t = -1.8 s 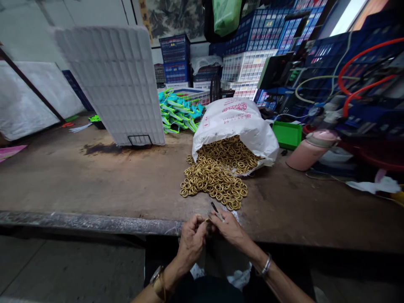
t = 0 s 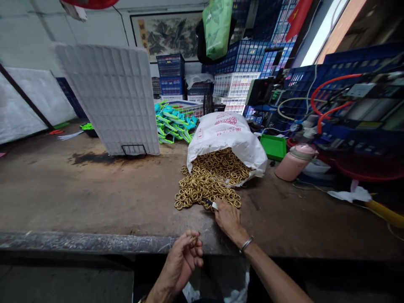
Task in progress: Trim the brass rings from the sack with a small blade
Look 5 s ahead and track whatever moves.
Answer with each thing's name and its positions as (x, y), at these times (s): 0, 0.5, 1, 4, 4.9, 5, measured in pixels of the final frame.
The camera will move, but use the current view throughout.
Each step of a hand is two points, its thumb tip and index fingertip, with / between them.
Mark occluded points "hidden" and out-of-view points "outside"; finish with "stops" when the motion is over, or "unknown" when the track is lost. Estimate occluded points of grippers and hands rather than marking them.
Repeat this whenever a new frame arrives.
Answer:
small blade with white-wrapped handle: (213, 205) (214, 218) (210, 222) (207, 219) (205, 226) (203, 226)
brass ring: hidden (206, 224) (198, 233) hidden hidden hidden
left hand: (194, 235)/(196, 236) (198, 229)/(198, 223) (197, 234)/(200, 236) (205, 228)/(201, 231) (195, 218)/(195, 225) (196, 218)/(195, 227)
right hand: (217, 207)/(216, 205) (208, 222)/(208, 227) (201, 227)/(201, 234) (203, 223)/(204, 227) (207, 230)/(202, 233) (209, 233)/(202, 232)

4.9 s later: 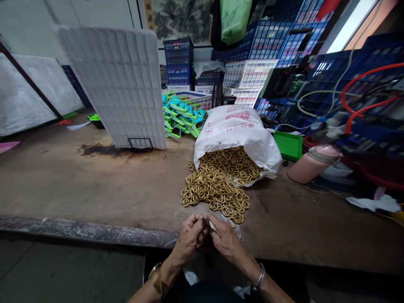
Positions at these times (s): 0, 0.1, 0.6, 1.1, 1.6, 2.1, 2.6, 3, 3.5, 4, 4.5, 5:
small blade with white-wrapped handle: (211, 226) (210, 225) (212, 219) (213, 200) (220, 207) (217, 214) (215, 216) (216, 215) (210, 225) (215, 207) (213, 207) (217, 213)
brass ring: hidden hidden hidden hidden (213, 211) (208, 221) (209, 223) (207, 225) (205, 224) (200, 236) hidden hidden
left hand: (203, 218)/(202, 225) (204, 219)/(202, 226) (207, 225)/(205, 234) (201, 221)/(202, 220) (202, 218)/(201, 216) (207, 222)/(210, 226) (207, 223)/(210, 226) (207, 221)/(207, 232) (207, 222)/(205, 229) (203, 223)/(207, 232) (198, 221)/(199, 226) (207, 225)/(210, 225)
right hand: (214, 230)/(209, 232) (216, 233)/(209, 231) (219, 226)/(213, 224) (215, 205)/(217, 205) (218, 209)/(218, 214) (209, 221)/(212, 223) (208, 216)/(212, 226) (210, 214)/(211, 224) (217, 234)/(209, 229) (220, 211)/(217, 207) (218, 211)/(216, 208) (209, 221)/(208, 220)

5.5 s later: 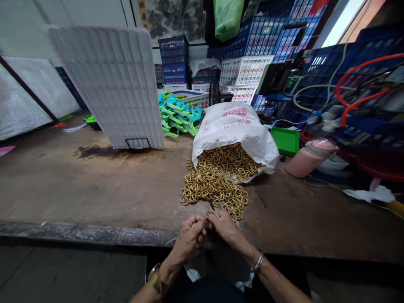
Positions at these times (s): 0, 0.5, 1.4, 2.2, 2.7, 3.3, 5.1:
small blade with white-wrapped handle: (215, 212) (208, 221) (213, 201) (214, 218) (212, 217) (208, 223) (227, 222)
right hand: (208, 212)/(210, 222) (216, 229)/(208, 225) (217, 204)/(215, 200) (204, 217)/(207, 222) (204, 216)/(206, 222) (216, 230)/(208, 226) (234, 226)/(227, 216)

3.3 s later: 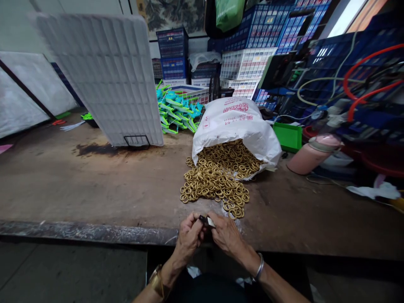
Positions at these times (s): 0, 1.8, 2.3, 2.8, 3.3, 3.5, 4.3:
small blade with white-wrapped handle: (208, 221) (228, 220) (226, 219) (232, 225) (233, 225) (232, 226) (227, 230)
brass ring: hidden hidden hidden (224, 229) (224, 239) (223, 238) (217, 234)
right hand: (216, 228)/(208, 224) (234, 223)/(228, 213) (235, 223)/(227, 214) (228, 224)/(225, 227) (226, 241)/(224, 235) (222, 235)/(221, 234) (218, 230)/(218, 237)

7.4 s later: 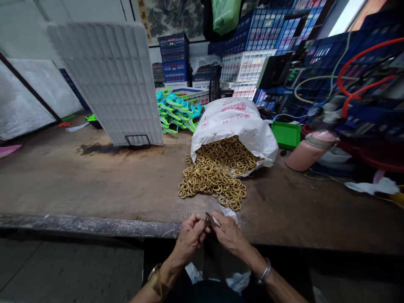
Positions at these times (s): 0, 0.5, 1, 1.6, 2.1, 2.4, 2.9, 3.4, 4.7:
small blade with white-wrapped handle: (214, 220) (210, 219) (220, 204) (217, 218) (214, 214) (217, 211) (208, 223) (216, 212) (214, 211)
brass ring: (207, 221) (205, 223) (203, 229) hidden hidden hidden hidden hidden hidden
left hand: (205, 218)/(205, 225) (206, 223)/(205, 231) (204, 223)/(206, 224) (204, 214)/(204, 219) (204, 219)/(204, 229) (202, 220)/(202, 227) (203, 219)/(201, 226) (204, 225)/(202, 233) (204, 217)/(204, 225)
right hand: (214, 223)/(212, 227) (218, 225)/(213, 221) (228, 206)/(223, 204) (210, 218)/(211, 224) (206, 216)/(207, 221) (208, 214)/(207, 221) (216, 231)/(207, 227) (223, 217)/(218, 215) (205, 212)/(207, 215)

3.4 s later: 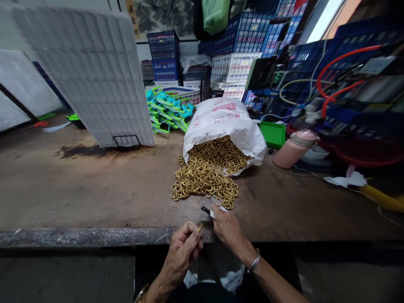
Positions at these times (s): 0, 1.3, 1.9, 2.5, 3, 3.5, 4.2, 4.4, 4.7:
small blade with white-wrapped handle: (210, 213) (208, 212) (206, 210) (202, 221) (207, 198) (207, 209) (211, 208) (210, 209) (204, 220)
brass ring: hidden (198, 218) (198, 220) (195, 222) (192, 228) hidden hidden hidden hidden
brass ring: hidden hidden hidden hidden hidden (203, 211) (200, 219) (199, 220) (196, 219)
left hand: (198, 228)/(197, 237) (198, 219)/(198, 228) (197, 220)/(199, 229) (196, 221)/(195, 231) (191, 221)/(192, 226) (188, 217)/(189, 224) (195, 225)/(201, 224) (194, 223)/(199, 224) (195, 219)/(195, 223)
right hand: (216, 217)/(211, 216) (199, 214)/(201, 217) (200, 214)/(199, 220) (207, 227)/(202, 225) (213, 200)/(210, 196) (209, 213)/(206, 215) (200, 215)/(205, 219) (199, 214)/(203, 218) (197, 219)/(195, 220)

